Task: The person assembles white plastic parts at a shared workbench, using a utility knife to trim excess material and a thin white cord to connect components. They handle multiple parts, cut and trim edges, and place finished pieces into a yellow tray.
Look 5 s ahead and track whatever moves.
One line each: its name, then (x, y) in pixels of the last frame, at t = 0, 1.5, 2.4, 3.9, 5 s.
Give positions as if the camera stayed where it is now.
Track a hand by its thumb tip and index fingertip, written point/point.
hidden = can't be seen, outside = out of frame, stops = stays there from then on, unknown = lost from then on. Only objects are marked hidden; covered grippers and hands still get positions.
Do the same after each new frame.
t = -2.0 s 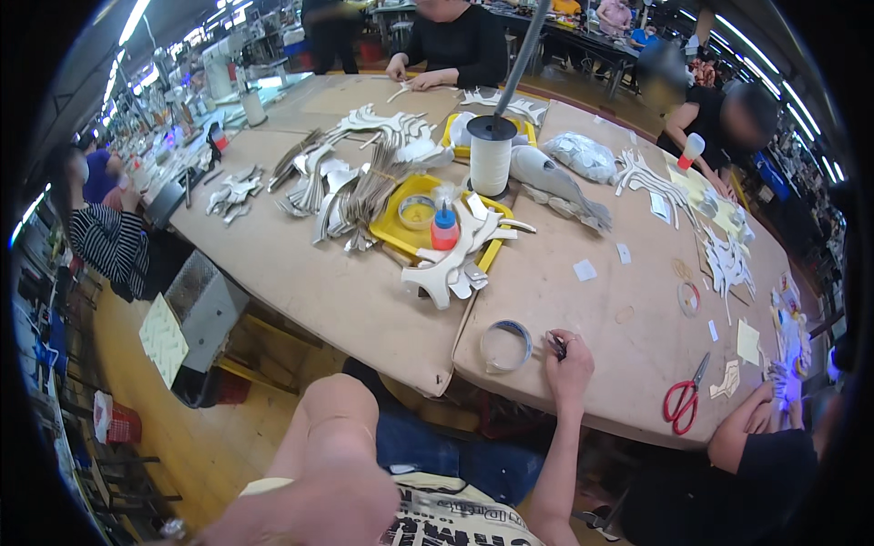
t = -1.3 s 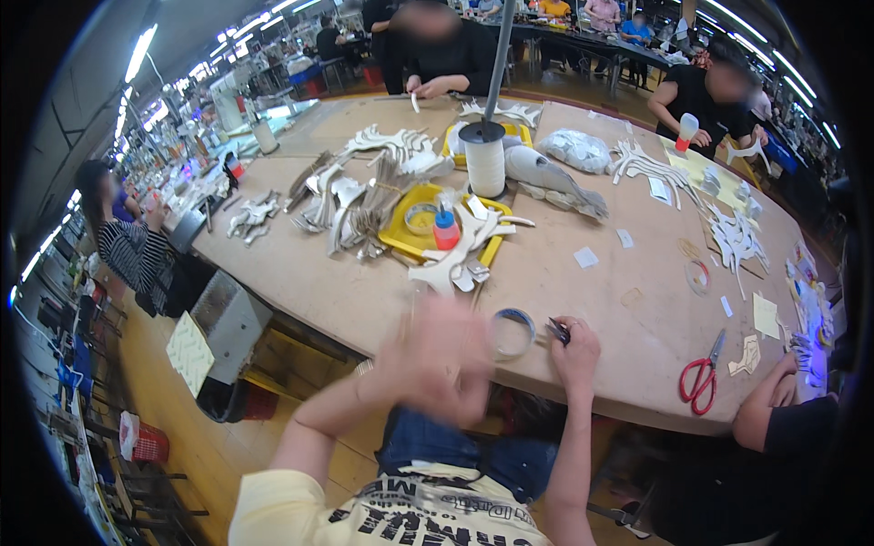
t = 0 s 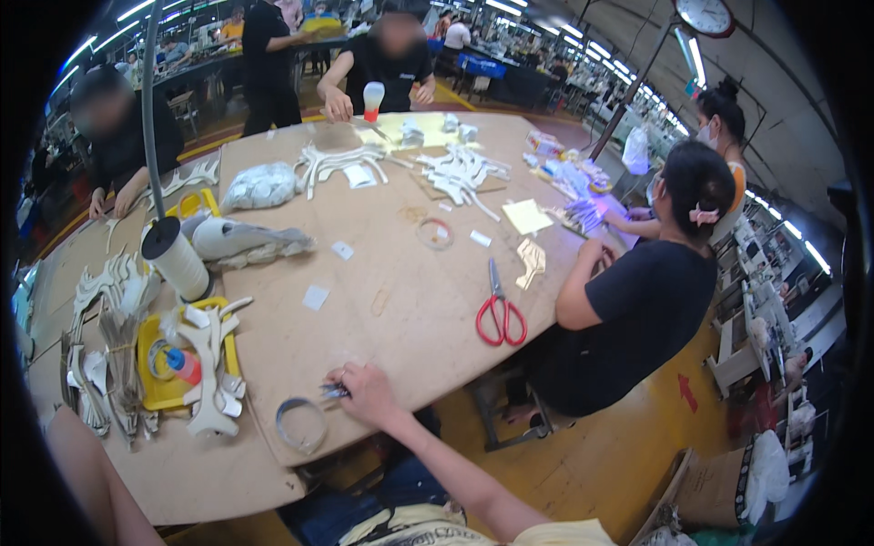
small black thread snips: (335, 393) (348, 380) (349, 402) (225, 257) (236, 231)
tape roll with blue core: (300, 425) (300, 425) (301, 425) (360, 344) (360, 344)
left hand: (216, 428)/(179, 369) (326, 461)/(313, 445) outside (254, 449)/(245, 445) (249, 457)/(241, 454)
right hand: (339, 390)/(333, 381) (337, 375)/(336, 366) (332, 403)/(330, 386) (207, 227)/(206, 247) (219, 231)/(213, 244)

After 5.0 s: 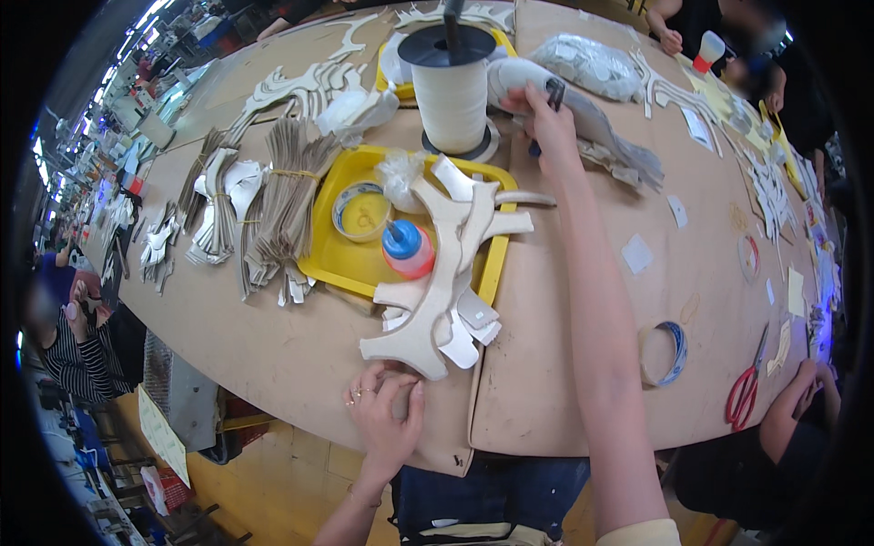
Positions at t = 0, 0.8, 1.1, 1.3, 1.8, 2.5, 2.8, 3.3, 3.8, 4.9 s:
small black thread snips: (553, 98) (500, 90) (558, 110) (618, 143) (621, 268) (580, 290) (599, 308) (593, 441) (554, 488) (632, 389)
thin white cord: hidden hidden (514, 96) (546, 107) (566, 213) (534, 229) (549, 242) (537, 403) (514, 390) (527, 368)
left hand: (418, 387)/(411, 380) (414, 388)/(407, 382) (419, 382)/(413, 376) (422, 382)/(415, 374) (422, 378)/(415, 370) (425, 374)/(419, 365) (418, 371)/(413, 367) (507, 414)/(518, 390) (527, 403)/(540, 383) (549, 460)/(554, 445)
right hand: (528, 85)/(508, 95) (489, 95)/(496, 67) (528, 110)/(541, 112) (582, 132)/(591, 159) (590, 251)/(578, 272) (549, 282)/(549, 290) (572, 311)/(576, 318) (558, 455)/(564, 459) (526, 499)/(515, 499) (626, 379)/(633, 365)

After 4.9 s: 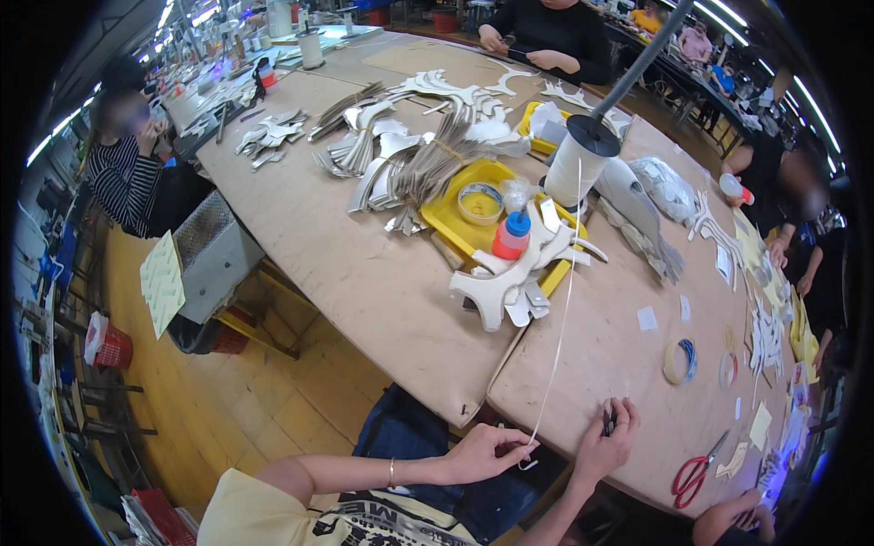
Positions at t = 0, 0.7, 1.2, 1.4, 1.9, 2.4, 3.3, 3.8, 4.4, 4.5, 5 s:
small black thread snips: (609, 422) (607, 419) (616, 392) (616, 390) (617, 389) (620, 391) (629, 389) hidden hidden hidden (611, 389)
thin white cord: (560, 341) (578, 344) stops
left hand: (528, 451)/(533, 444) (529, 516)/(541, 497) outside/(684, 545) outside (493, 152)/(462, 113) (443, 177)/(423, 144) (456, 160)/(438, 134) (442, 306)/(441, 296) (455, 325)/(455, 318) (456, 324)/(455, 318) (434, 326)/(434, 320)
right hand: (607, 411)/(616, 403) (598, 405)/(618, 401) (614, 378)/(622, 374) (615, 379)/(624, 373) (614, 380)/(623, 376) (618, 380)/(626, 378) (623, 372)/(632, 374) (626, 364)/(634, 373) (629, 363)/(642, 371) (628, 361)/(641, 372) (626, 383)/(623, 401)

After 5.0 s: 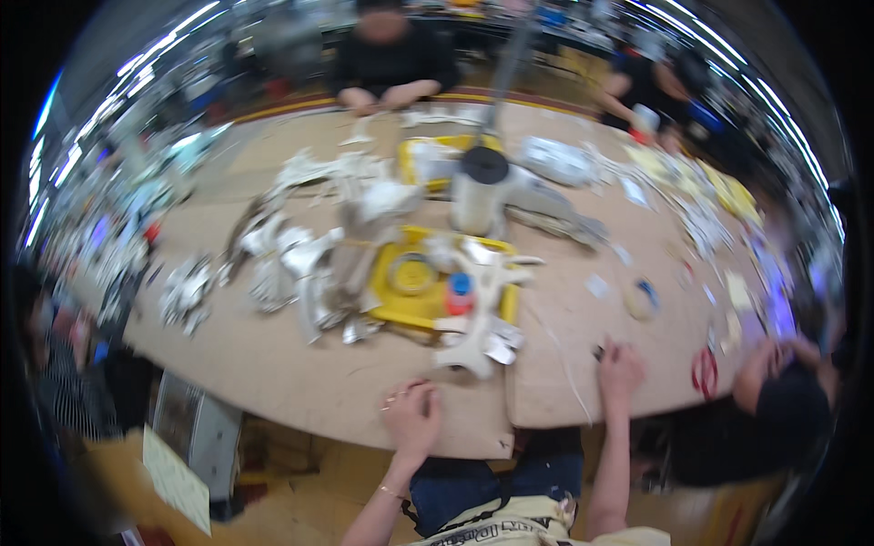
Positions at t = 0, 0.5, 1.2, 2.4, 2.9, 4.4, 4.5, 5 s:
small black thread snips: (599, 352) (593, 356) (615, 359) stops
left hand: (434, 395)/(431, 390) (486, 412)/(481, 395) unknown

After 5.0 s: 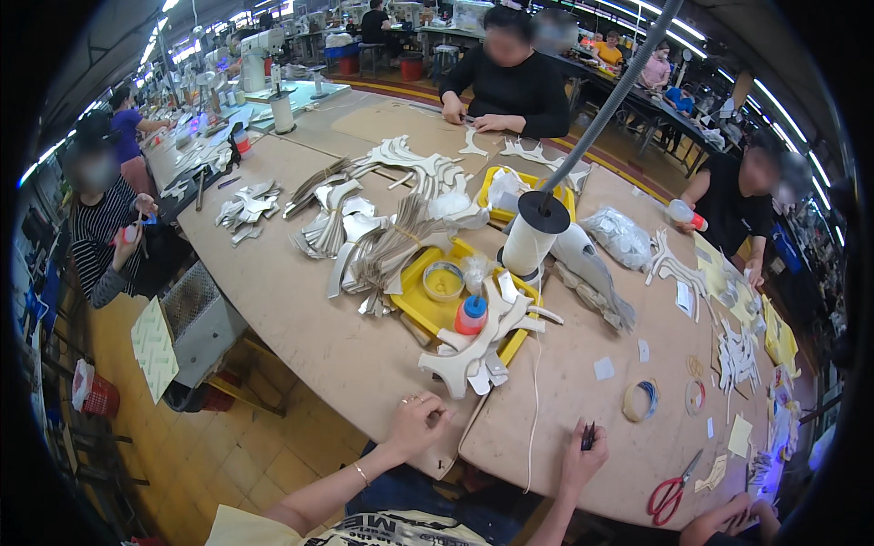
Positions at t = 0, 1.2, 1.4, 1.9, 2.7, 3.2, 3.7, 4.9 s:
small black thread snips: (589, 437) (578, 211) (574, 192) (578, 169) (736, 188) (723, 462) (688, 470) (576, 487)
thin white cord: (535, 403) (535, 403) (535, 403) (535, 403) (535, 403) (535, 403) (535, 403) (535, 378)
white branched flat part: hidden hidden (556, 169) (560, 169) (687, 175) (660, 455) (638, 469) (612, 451)
left hand: (454, 417)/(442, 418) (453, 436)/(451, 428) (454, 433)/(453, 424) (452, 434)/(453, 426) (449, 446)/(449, 437) (568, 481)/(588, 434) (585, 520)/(608, 498) (546, 430)/(561, 399)
right hand: (582, 422)/(583, 439) (568, 191)/(574, 191) (570, 192)/(577, 195) (578, 174)/(582, 168) (729, 176)/(733, 158) (739, 437)/(754, 411) (708, 448)/(718, 437) (573, 475)/(597, 459)

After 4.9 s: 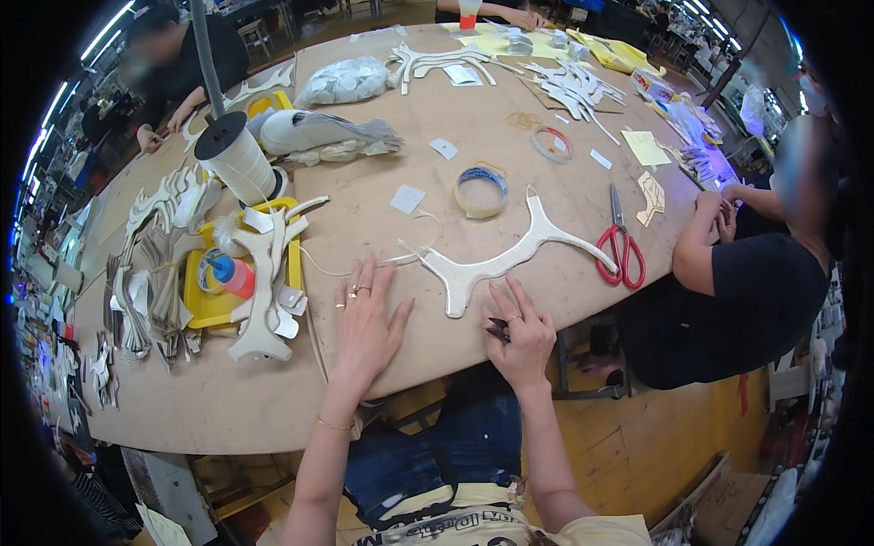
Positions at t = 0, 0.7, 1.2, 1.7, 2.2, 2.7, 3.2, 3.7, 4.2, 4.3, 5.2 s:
small black thread snips: (500, 329) (487, 328) (488, 326) (493, 325) (493, 325) (489, 328) (486, 332) (489, 342) (497, 344) (497, 344) (490, 385)
thin white cord: (335, 274) (367, 292) (324, 315) (342, 313) (337, 314) (333, 313) (315, 310) (323, 335) (322, 333) (334, 326) (349, 333)
left hand: (408, 305)/(390, 265) (353, 312)/(329, 292) (430, 264)/(433, 252) (434, 260)/(437, 249) (424, 244)/(424, 240) (400, 251)/(410, 246) (385, 297)/(374, 260) (382, 352)/(374, 334) (391, 357)/(386, 359) (391, 355)/(387, 360) (396, 396)/(398, 391)
right hand: (486, 319)/(490, 286) (474, 318)/(480, 289) (475, 317)/(480, 289) (485, 319)/(481, 288) (485, 319)/(482, 288) (485, 323)/(481, 290) (479, 331)/(478, 291) (483, 318)/(487, 299) (489, 319)/(494, 314) (490, 318)/(495, 314) (476, 357)/(486, 367)

